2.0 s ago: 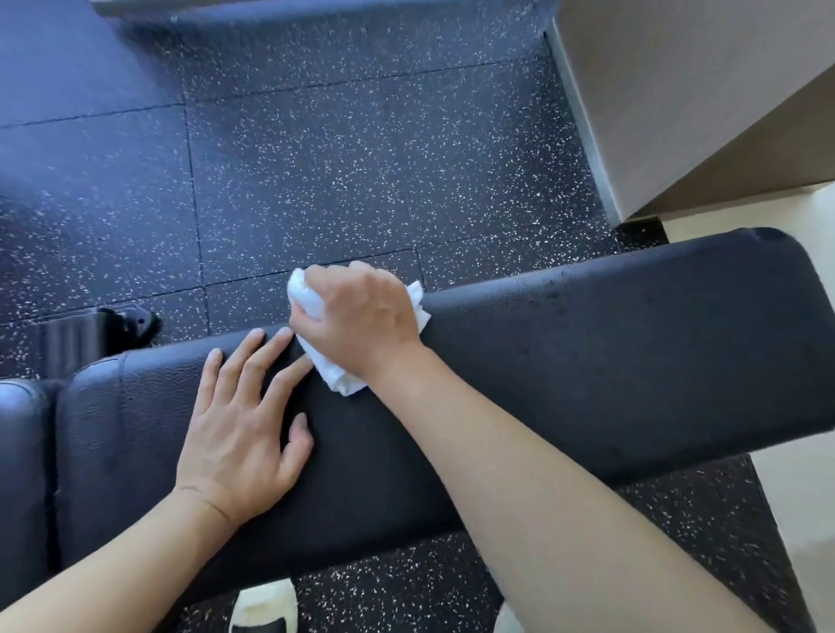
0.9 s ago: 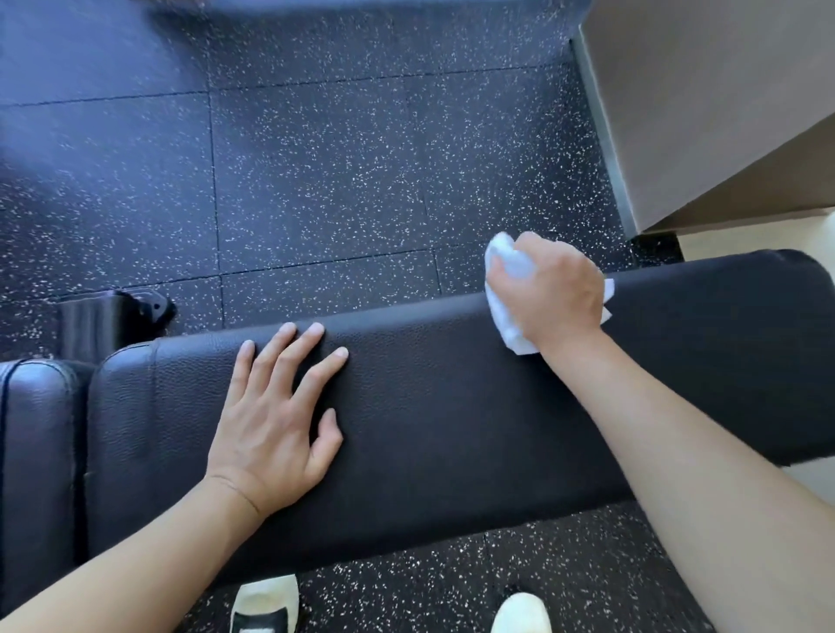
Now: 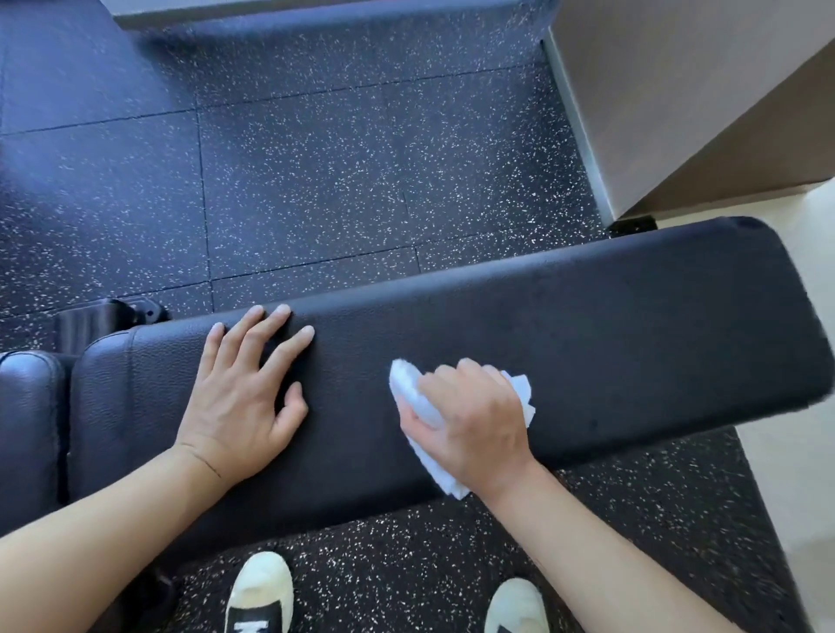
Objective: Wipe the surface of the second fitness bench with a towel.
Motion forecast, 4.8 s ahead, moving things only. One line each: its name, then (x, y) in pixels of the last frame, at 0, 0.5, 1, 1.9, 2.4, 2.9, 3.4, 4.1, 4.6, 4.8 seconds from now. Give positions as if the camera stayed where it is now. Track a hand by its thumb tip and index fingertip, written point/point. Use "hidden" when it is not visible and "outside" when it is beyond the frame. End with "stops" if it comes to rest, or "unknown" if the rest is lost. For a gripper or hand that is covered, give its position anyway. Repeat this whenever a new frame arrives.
white towel: (453, 426) (466, 362) (550, 334) (500, 272) (594, 362) (506, 373) (489, 295) (465, 329) (598, 304) (483, 319)
left hand: (298, 388)/(304, 335) (410, 337)/(407, 292) (414, 349)/(408, 298) (415, 346)/(406, 295) (413, 349)/(406, 297) (415, 348)/(407, 296) (413, 351)/(406, 299) (414, 345)/(402, 299) stops
right hand: (420, 386)/(444, 405) (434, 319)/(449, 328) (525, 292)/(536, 306) (468, 237)/(490, 243) (586, 318)/(579, 332) (470, 337)/(489, 343) (456, 262)/(475, 265) (433, 294)/(448, 299) (588, 265)/(594, 285) (452, 285)/(465, 290)

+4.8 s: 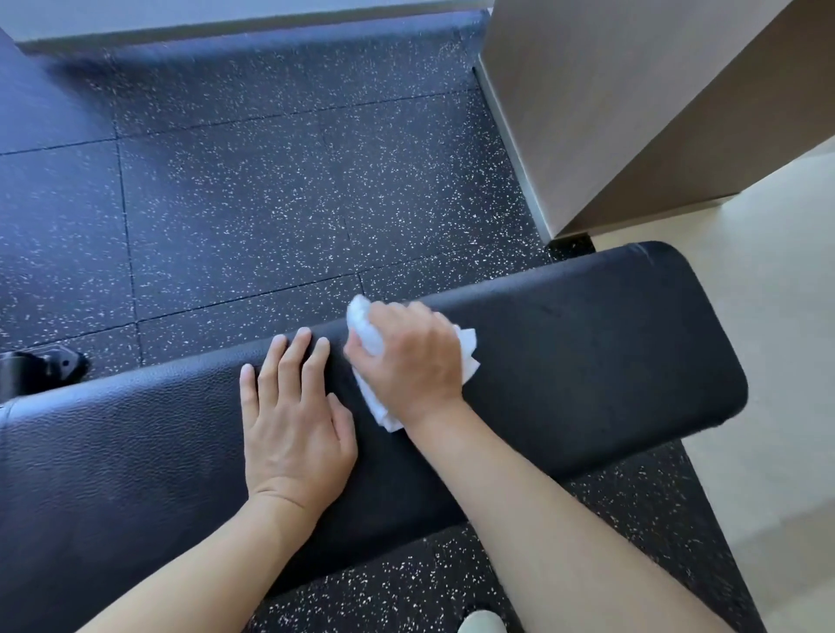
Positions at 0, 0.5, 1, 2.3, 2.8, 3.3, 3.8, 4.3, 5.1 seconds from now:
white towel: (402, 362) (494, 385) (629, 367) (649, 272) (547, 278) (657, 303) (658, 374) (549, 412) (683, 279)
left hand: (330, 399)/(315, 345) (332, 404)/(375, 345) (465, 351)/(468, 308) (463, 356)/(455, 319) (461, 354)/(455, 312) (465, 353)/(459, 314) (471, 349)/(462, 311) (458, 353)/(457, 313) (503, 361)/(527, 322)
right hand: (368, 328)/(382, 332) (468, 347)/(482, 361) (614, 336)/(626, 352) (634, 240)/(645, 253) (512, 249)/(539, 257) (636, 269)/(656, 288) (634, 339)/(650, 354) (516, 370)/(540, 386) (678, 249)/(687, 261)

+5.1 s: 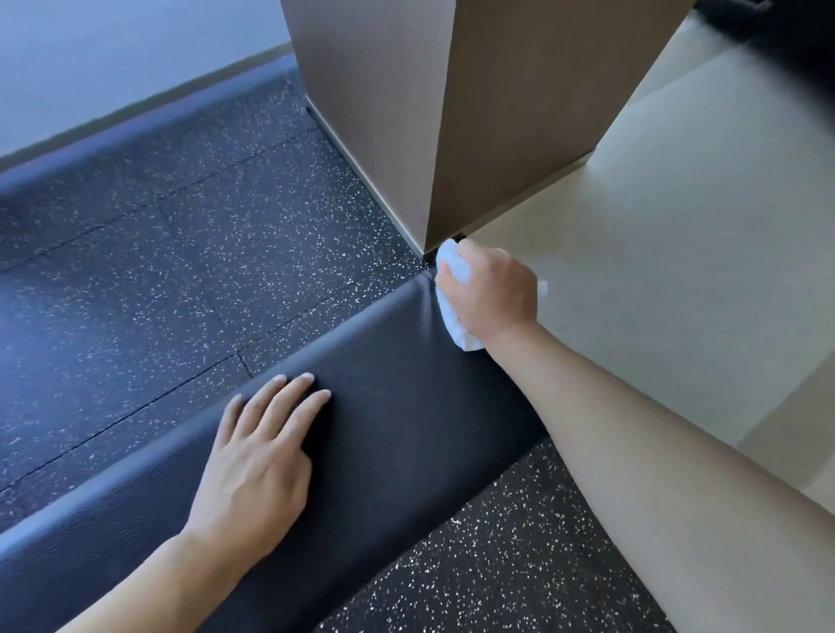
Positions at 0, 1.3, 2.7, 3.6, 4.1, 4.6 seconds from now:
white towel: (474, 295) (518, 332) (574, 384) (464, 499) (491, 481) (440, 509)
left hand: (289, 454)/(320, 396) (420, 343)/(425, 301) (419, 346)/(420, 299) (423, 336)/(435, 298) (327, 481)/(366, 426) (329, 486)/(369, 429)
right hand: (458, 267)/(471, 276) (488, 301)/(515, 311) (551, 342)/(573, 370) (495, 484)/(477, 509) (525, 467)/(502, 484) (465, 481)/(460, 506)

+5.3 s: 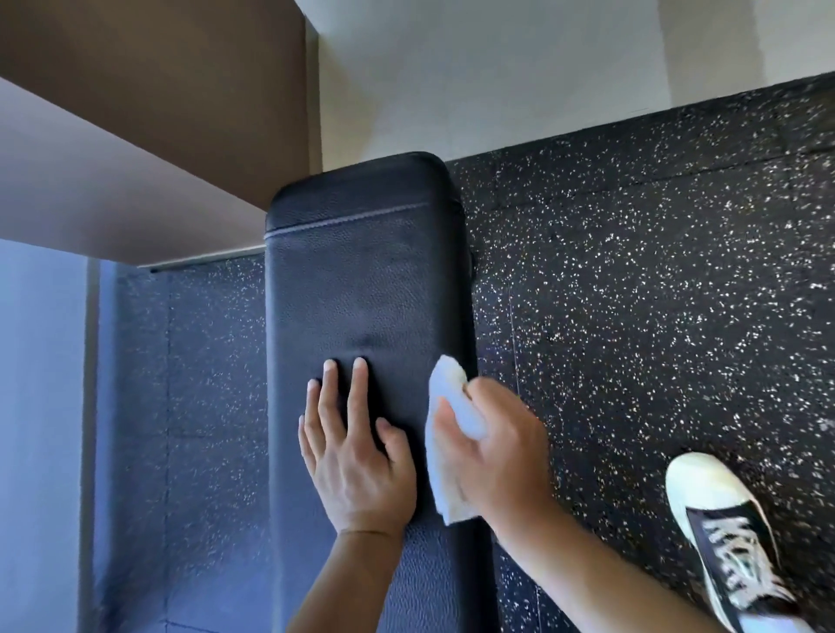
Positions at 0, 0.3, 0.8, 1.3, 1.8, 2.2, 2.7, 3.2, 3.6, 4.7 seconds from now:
white towel: (455, 439) (463, 375) (492, 505) (485, 467) (482, 609) (461, 538) outside outside outside outside
left hand: (377, 423)/(353, 364) (374, 425)/(353, 365) (375, 421)/(355, 365) (394, 540)/(385, 477) outside outside outside outside outside outside
right hand: (449, 400)/(485, 424) (459, 335)/(484, 362) (497, 455)/(496, 483) (494, 422)/(494, 457) (488, 564)/(500, 587) (452, 499)/(473, 524) (490, 605)/outside outside outside outside

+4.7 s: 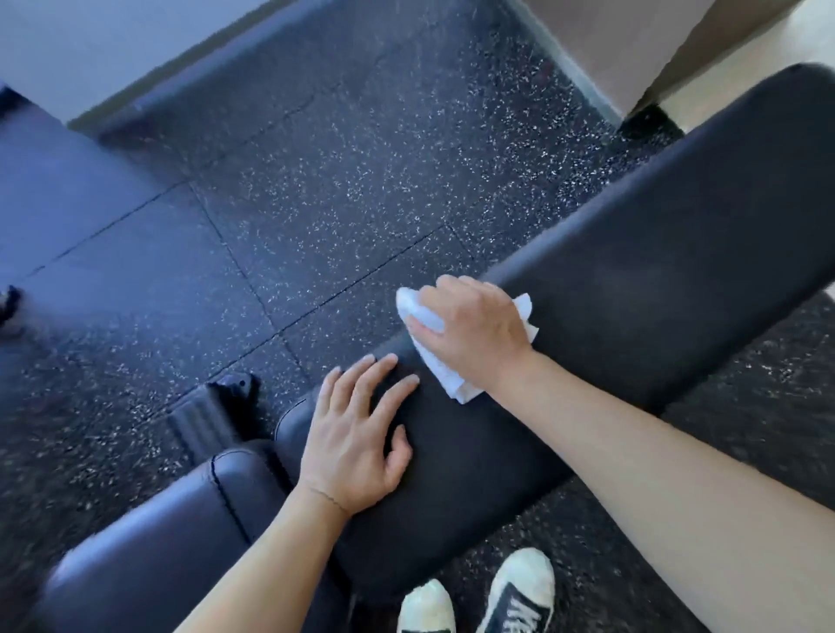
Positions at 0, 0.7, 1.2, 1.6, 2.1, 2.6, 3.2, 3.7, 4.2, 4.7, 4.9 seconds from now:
white towel: (459, 342) (455, 298) (310, 406) (434, 306) (514, 252) (545, 227) (607, 183) (752, 69) (779, 65) (729, 118) (633, 198)
left hand: (399, 429)/(407, 378) (387, 419)/(384, 376) (388, 471)/(369, 430) (388, 431)/(371, 394) (444, 351)/(428, 327) (501, 283)/(487, 268) (594, 212)/(569, 211) (674, 152)/(629, 168) (699, 143)/(652, 156) (633, 206)/(594, 183) (582, 271)/(548, 237)
right hand: (418, 315)/(438, 316) (430, 290)/(436, 293) (269, 408)/(284, 406) (407, 308)/(421, 310) (472, 256)/(495, 252) (497, 233)/(528, 222) (560, 192)/(590, 188) (708, 79)/(729, 79) (722, 62)/(753, 60) (680, 100)/(710, 109) (583, 184)/(614, 188)

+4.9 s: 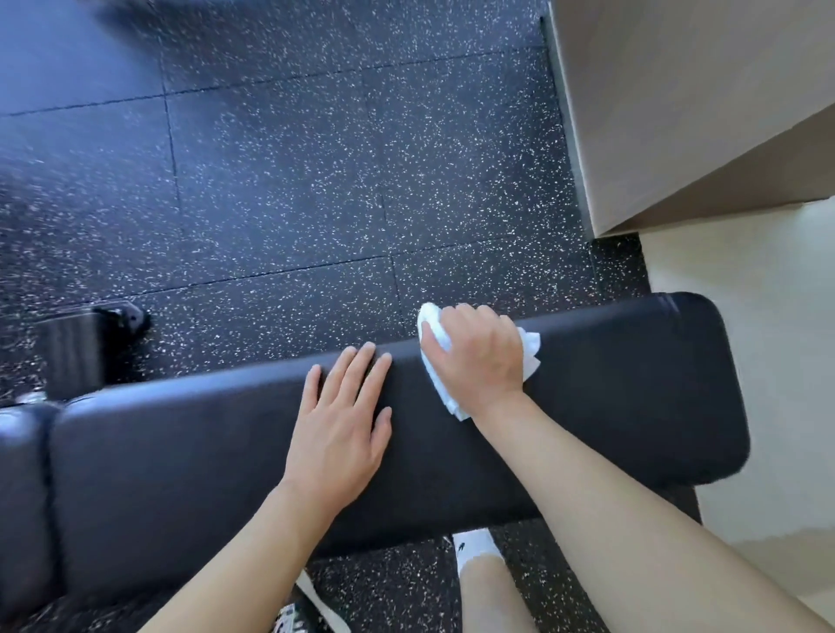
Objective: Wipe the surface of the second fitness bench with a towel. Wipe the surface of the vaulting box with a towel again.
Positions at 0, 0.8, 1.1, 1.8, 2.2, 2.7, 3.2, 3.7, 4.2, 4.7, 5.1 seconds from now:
white towel: (467, 360) outside hidden hidden hidden hidden hidden hidden hidden hidden hidden
right hand: (436, 323)/(455, 343) outside unknown

